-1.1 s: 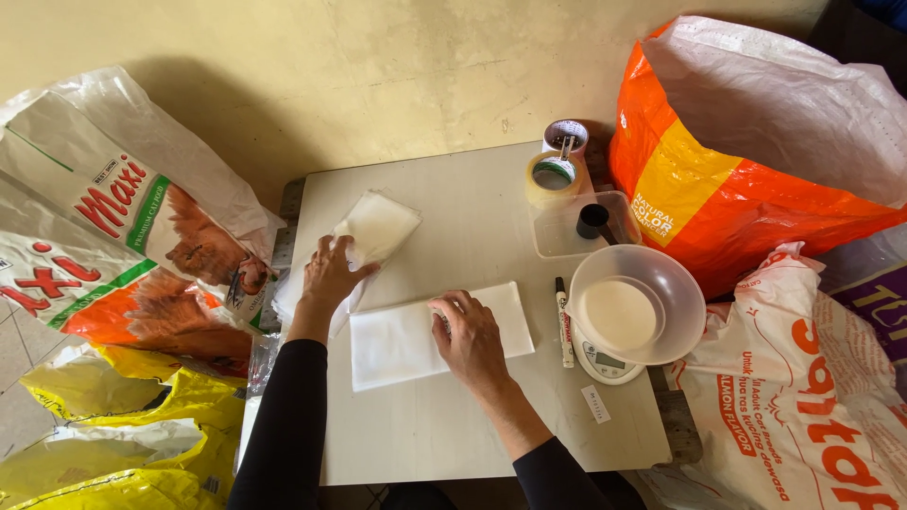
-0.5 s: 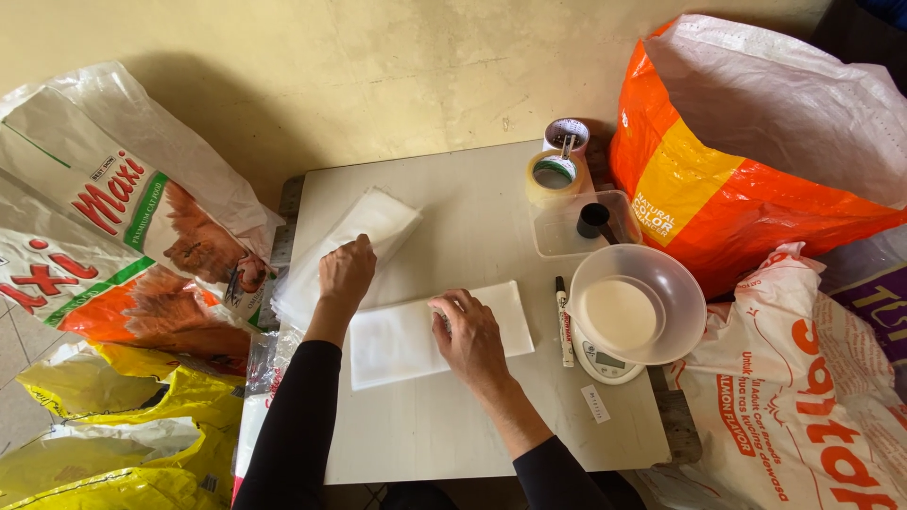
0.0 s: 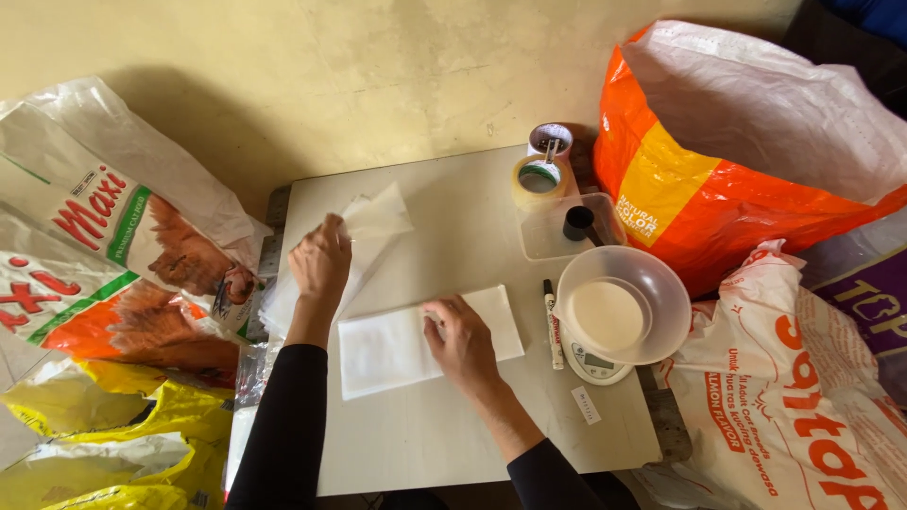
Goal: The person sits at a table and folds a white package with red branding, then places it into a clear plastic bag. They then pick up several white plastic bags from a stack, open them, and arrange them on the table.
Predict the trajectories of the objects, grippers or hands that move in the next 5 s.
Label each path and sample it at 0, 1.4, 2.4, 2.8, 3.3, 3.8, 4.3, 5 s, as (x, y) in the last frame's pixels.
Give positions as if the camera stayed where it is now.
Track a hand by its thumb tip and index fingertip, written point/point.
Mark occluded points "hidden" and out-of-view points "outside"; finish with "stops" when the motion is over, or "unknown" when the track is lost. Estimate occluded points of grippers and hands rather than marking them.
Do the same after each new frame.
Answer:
translucent plastic bag with black writing: (344, 249) (413, 337) (439, 344) (416, 267) (392, 277) (387, 265) (393, 247) (400, 249)
left hand: (338, 236)/(340, 234) (357, 335)/(355, 307) (436, 394)/(439, 359) (367, 308)/(361, 304) (330, 284)/(331, 279) (367, 291)/(358, 283) (353, 282)/(354, 276) (367, 286)/(367, 280)
right hand: (427, 321)/(421, 310) (431, 307)/(437, 304) (451, 317)/(484, 326) (446, 288)/(457, 281) (449, 302)/(457, 288) (450, 283)/(451, 273) (459, 273)/(467, 270) (452, 285)/(466, 277)

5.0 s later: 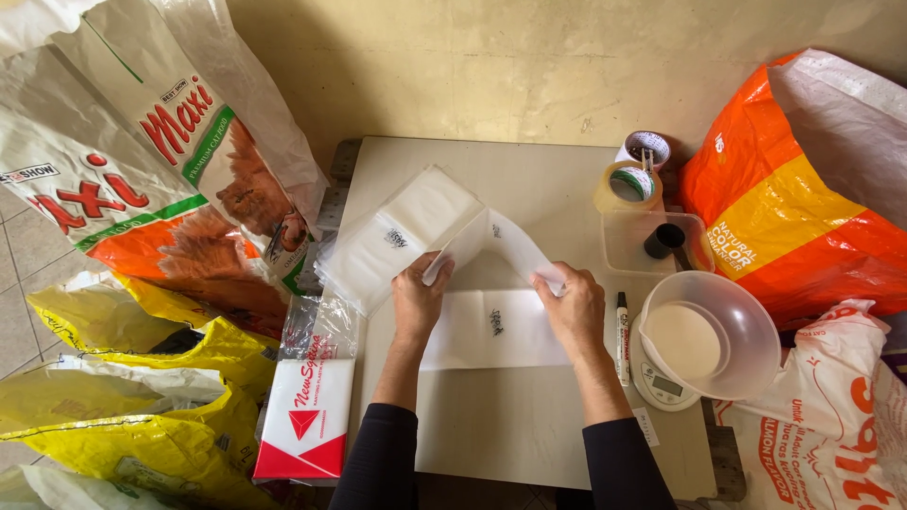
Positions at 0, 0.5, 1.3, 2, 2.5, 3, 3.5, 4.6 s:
translucent plastic bag with black writing: (489, 232) (490, 239) (491, 238) (486, 238) (484, 295) (485, 317) (488, 327) (485, 328)
left hand: (447, 262)/(447, 257) (440, 269)/(428, 259) (430, 266)/(425, 262) (430, 260)/(424, 261) (414, 298)/(407, 297) (407, 324)/(400, 322) (404, 336)/(402, 332) (404, 314)/(393, 291)
right hand: (533, 280)/(547, 275) (543, 285)/(552, 280) (542, 276)/(551, 276) (543, 277)/(558, 282) (562, 301)/(564, 301) (561, 324)/(572, 318) (571, 325)/(579, 323) (555, 315)/(574, 277)

